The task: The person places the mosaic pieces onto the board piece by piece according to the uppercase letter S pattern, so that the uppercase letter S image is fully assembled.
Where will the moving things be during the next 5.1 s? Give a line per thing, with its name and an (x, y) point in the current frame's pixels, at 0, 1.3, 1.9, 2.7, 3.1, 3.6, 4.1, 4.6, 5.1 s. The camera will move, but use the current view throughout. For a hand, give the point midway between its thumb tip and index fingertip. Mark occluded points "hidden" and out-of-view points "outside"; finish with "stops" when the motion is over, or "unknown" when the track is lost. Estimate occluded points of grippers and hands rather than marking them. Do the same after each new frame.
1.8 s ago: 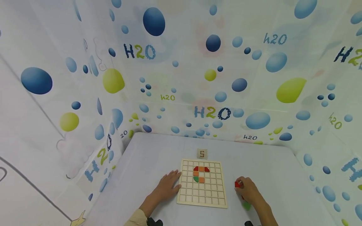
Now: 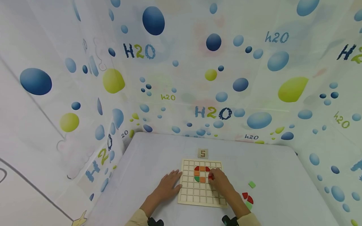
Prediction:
light green square mosaic piece: (252, 185) (252, 185) (253, 184) (255, 184) (254, 184) (250, 184) (235, 180) (217, 181) (210, 185)
right hand: (205, 179) (205, 181) (236, 175) (249, 184) (248, 184) (245, 184) (229, 180) (211, 181) (203, 188)

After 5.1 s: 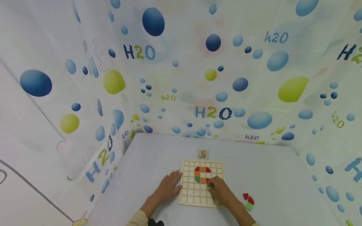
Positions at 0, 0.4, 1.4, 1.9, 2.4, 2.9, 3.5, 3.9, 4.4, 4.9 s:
red quarter-circle mosaic piece: (251, 200) (251, 200) (251, 200) (250, 199) (250, 198) (250, 196) (250, 198) (249, 197) (240, 190) (216, 190)
right hand: (203, 188) (203, 189) (206, 189) (233, 188) (245, 197) (244, 197) (243, 199) (242, 198) (233, 191) (210, 191)

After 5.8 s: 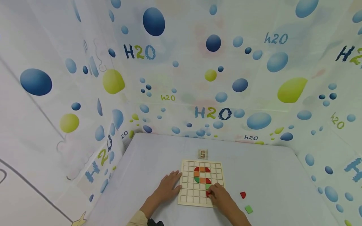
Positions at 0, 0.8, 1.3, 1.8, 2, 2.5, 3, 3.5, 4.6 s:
light green square mosaic piece: (249, 209) (249, 209) (249, 209) (249, 209) (250, 208) (249, 210) (247, 208) (236, 200) (205, 190)
right hand: (203, 195) (204, 194) (214, 193) unknown

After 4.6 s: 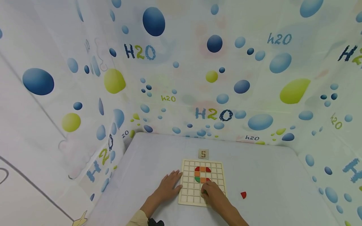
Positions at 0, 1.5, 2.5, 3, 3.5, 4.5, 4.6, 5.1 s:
red quarter-circle mosaic piece: (244, 195) (243, 195) (239, 194) (237, 194) (237, 194) (226, 188) (223, 186) (202, 187)
right hand: (197, 195) (237, 196) (233, 194) (230, 193) (231, 194) (220, 189) (216, 187) (195, 189)

